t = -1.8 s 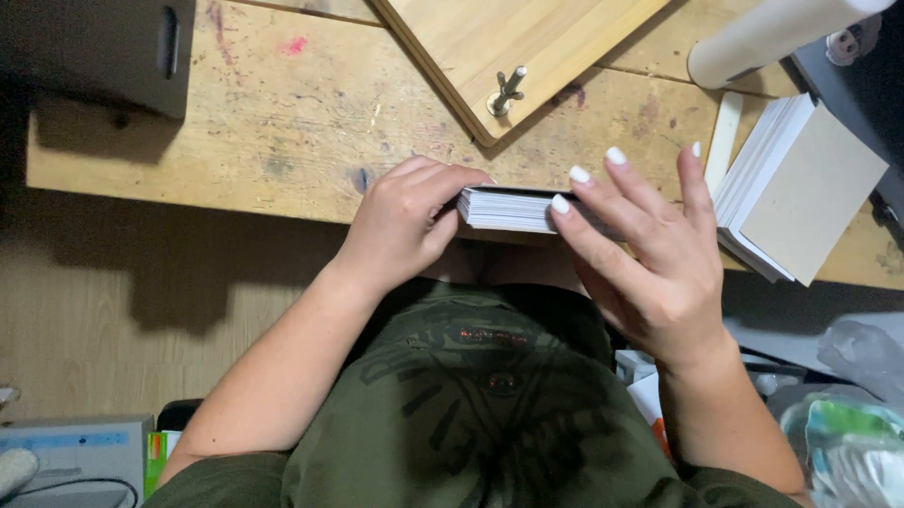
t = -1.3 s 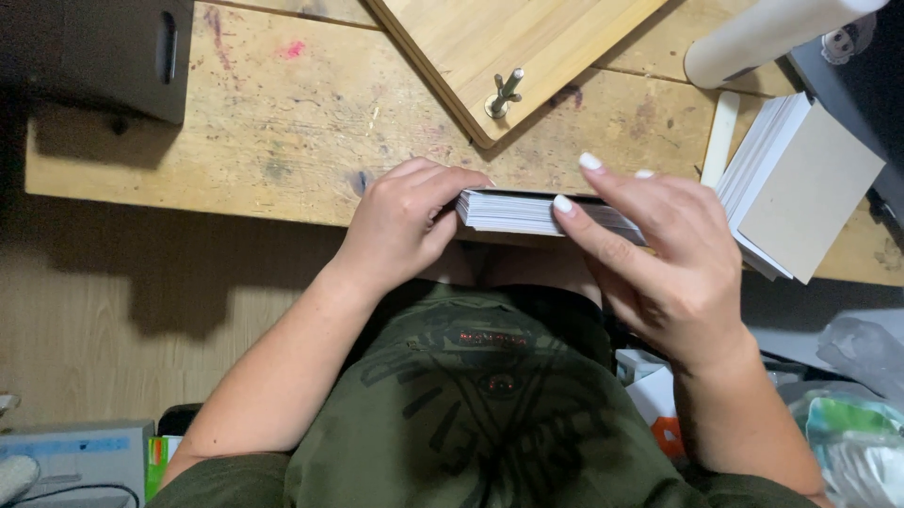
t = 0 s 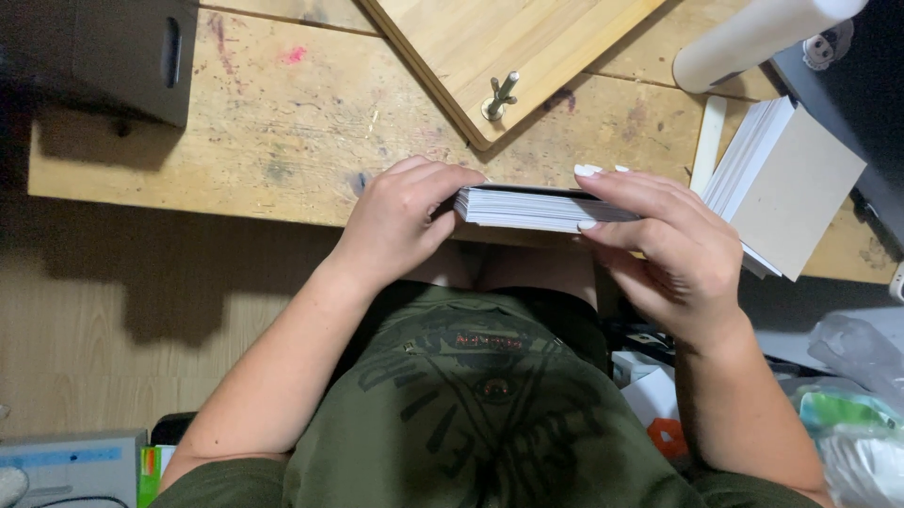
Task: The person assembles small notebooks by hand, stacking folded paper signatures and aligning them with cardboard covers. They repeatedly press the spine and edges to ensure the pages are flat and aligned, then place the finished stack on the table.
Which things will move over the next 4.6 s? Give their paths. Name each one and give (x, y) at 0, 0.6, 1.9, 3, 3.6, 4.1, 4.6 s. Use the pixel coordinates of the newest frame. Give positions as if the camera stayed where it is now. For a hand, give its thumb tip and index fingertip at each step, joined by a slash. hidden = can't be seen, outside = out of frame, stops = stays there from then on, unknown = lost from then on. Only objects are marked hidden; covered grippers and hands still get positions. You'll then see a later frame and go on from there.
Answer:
white folded paper stack: (544, 212) (560, 214) (557, 222) (349, 130) (230, 52) (247, 53) (306, 109)
beige cardboard cover: (544, 189) (565, 188) (652, 146) (672, 167) stops
beige cardboard cover: hidden (858, 121) (740, 106) hidden hidden hidden hidden
left hand: (445, 207)/(480, 181) (450, 205)/(479, 181) (444, 204)/(483, 134) (259, 170)/(181, 105) (275, 192)/(207, 144) (205, 195)/(153, 141) (166, 185)/(108, 98)
right hand: (592, 236)/(594, 236) (728, 183)/(699, 185) (761, 160)/(755, 165) (358, 147)/(394, 117) (243, 72)/(280, 34) (254, 86)/(291, 27) (323, 178)/(359, 91)

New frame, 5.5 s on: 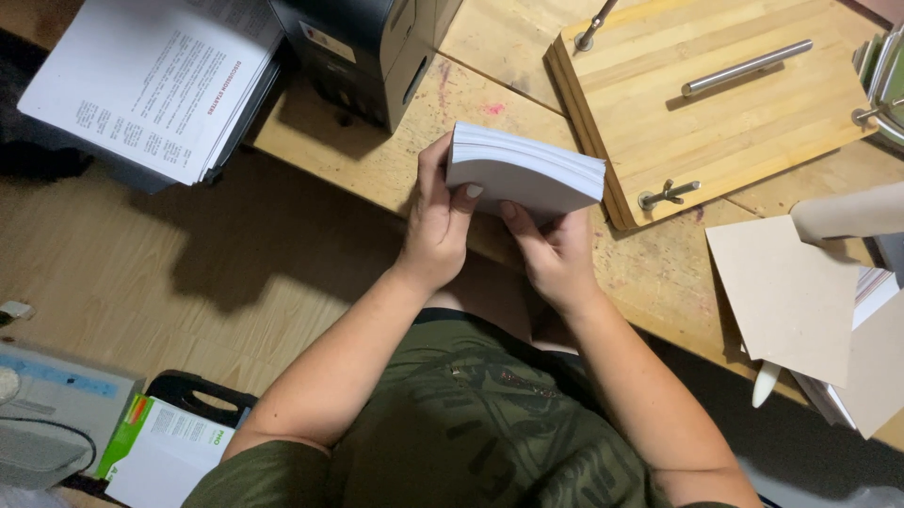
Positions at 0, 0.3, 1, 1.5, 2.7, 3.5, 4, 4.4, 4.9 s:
white folded paper stack: (527, 172) (521, 139) (463, 100) (457, 90) (476, 76) (524, 152) (580, 220) (580, 218) (585, 213)
left hand: (471, 183)/(461, 134) (477, 133)/(464, 86) (419, 182)/(416, 138) (374, 156)/(348, 116) (394, 107)/(283, 61) (431, 173)/(401, 105) (540, 222)/(537, 167) (532, 218)/(529, 187) (532, 218)/(515, 148)
right hand: (505, 203)/(524, 173) (503, 176)/(546, 124) (458, 118)/(490, 100) (456, 108)/(492, 91) (468, 94)/(494, 67) (509, 191)/(569, 121) (544, 233)/(582, 205) (546, 225)/(563, 213) (559, 232)/(606, 196)

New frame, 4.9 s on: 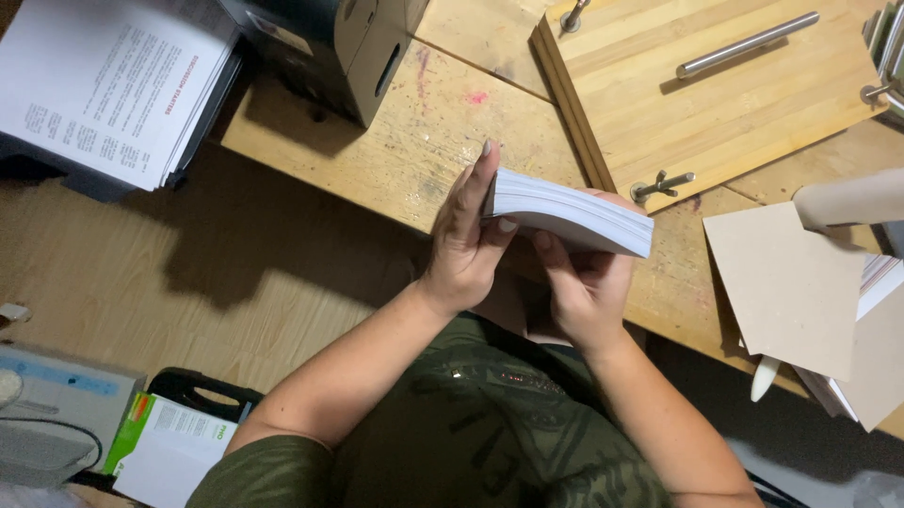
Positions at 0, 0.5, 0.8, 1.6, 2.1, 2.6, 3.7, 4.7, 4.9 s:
white folded paper stack: (569, 213) (567, 204) (554, 209) (440, 75) (442, 71) (457, 60) (451, 58) (401, 66) (408, 60)
left hand: (513, 219)/(490, 146) (511, 210)/(486, 139) (500, 210)/(478, 144) (444, 197)/(447, 166) (459, 165)/(446, 121) (497, 145)/(466, 77) (481, 123)/(464, 65) (487, 121)/(459, 61) (454, 147)/(430, 123)
right hand: (543, 232)/(591, 194) (549, 230)/(568, 199) (553, 233)/(577, 226) (455, 106)/(457, 101) (552, 87)/(544, 71) (577, 113)/(554, 81) (517, 63)/(504, 44) (396, 56)/(419, 16) (382, 70)/(419, 9)

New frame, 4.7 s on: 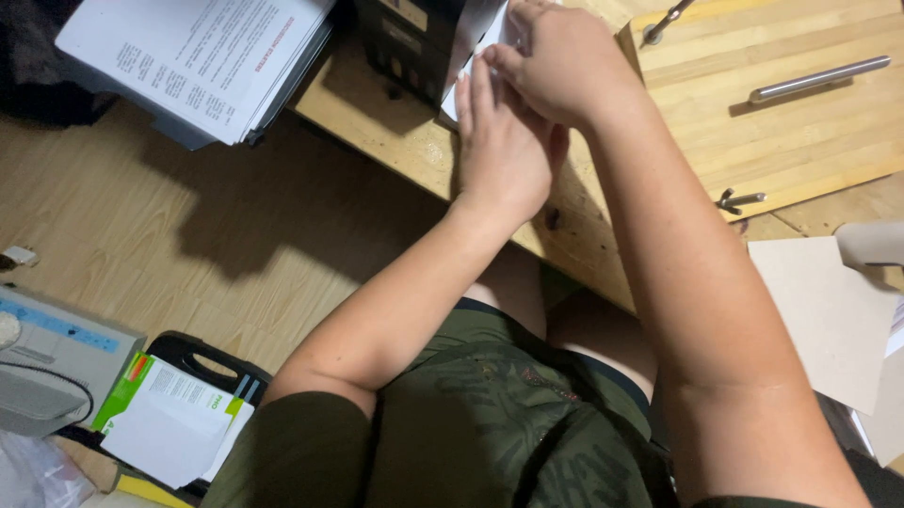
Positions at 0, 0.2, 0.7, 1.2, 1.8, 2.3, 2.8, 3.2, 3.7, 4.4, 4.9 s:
white folded paper stack: (487, 56) (497, 52) (503, 55) (507, 60) (504, 50) (511, 58) (511, 69) (516, 65) (522, 68) (502, 138) (478, 166)
left hand: (564, 121)/(545, 58) (529, 142)/(509, 116) (525, 151)/(510, 104) (530, 147)/(499, 81) (538, 141)/(492, 70) (527, 146)/(495, 73) (540, 141)/(505, 84) (535, 152)/(508, 87) (547, 147)/(505, 93) (484, 206)/(459, 171) (459, 227)/(443, 210)
right hand: (487, 46)/(511, 10) (472, 57)/(512, 3) (488, 61)/(503, 22) (487, 35)/outside (488, 59)/(507, 10) (469, 53)/outside (480, 38)/outside (512, 5)/(537, 2) (520, 6)/(548, 10) (501, 67)/(522, 60) (478, 98)/(503, 86)

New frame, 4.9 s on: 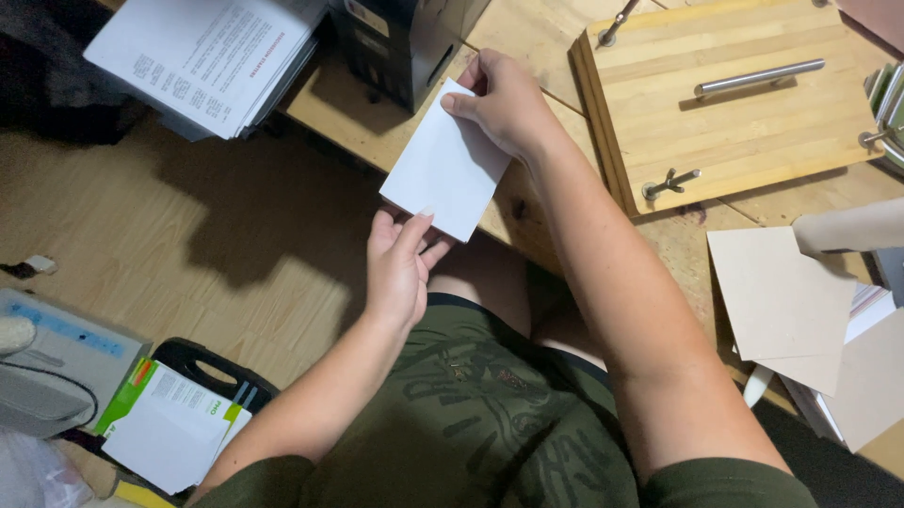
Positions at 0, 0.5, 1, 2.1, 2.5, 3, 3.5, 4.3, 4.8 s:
white folded paper stack: (446, 161) (483, 197) (616, 291) (697, 258) (698, 262) (692, 254) (510, 118) (511, 43) (512, 33)
left hand: (428, 213)/(416, 201) (423, 230)/(420, 191) (582, 298)/(622, 229) (648, 243)/(656, 230) (653, 247)/(661, 225) (642, 252)/(660, 208) (441, 155)/(422, 118) (405, 83)/(329, 37) (408, 94)/(327, 41)
right hand: (447, 101)/(468, 90) (518, 197)/(520, 153) (616, 311)/(625, 277) (665, 266)/(712, 256) (653, 265)/(705, 262) (638, 270)/(665, 260) (502, 120)/(528, 108) (495, 51)/(525, 35) (498, 42)/(525, 25)

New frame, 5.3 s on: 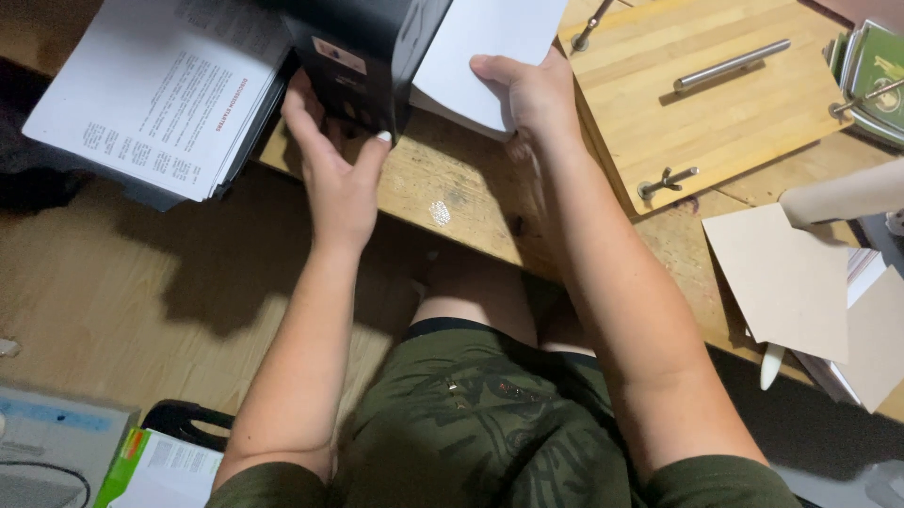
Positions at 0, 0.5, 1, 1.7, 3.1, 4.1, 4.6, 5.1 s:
white folded paper stack: (484, 49) (674, 227) (718, 284) (694, 313) (640, 307) (638, 305) (598, 312) (600, 312)
beige cardboard cover: (778, 281) (778, 281) (778, 281) (778, 281) (763, 274) (767, 268) (654, 303) (643, 304)
left hand: (381, 137)/(293, 86) (596, 243)/(599, 189) (643, 265)/(676, 241) (657, 358)/(674, 265) (609, 354)/(593, 260) (608, 352)/(593, 259) (609, 355)/(593, 259) (615, 354)/(593, 260)
right hand: (474, 63)/(495, 41) (626, 263)/(696, 204) (661, 287)/(704, 265) (678, 339)/(678, 296) (762, 264)/(818, 240) (784, 232)/(803, 236) (647, 306)/(679, 258) (638, 308)/(677, 238)

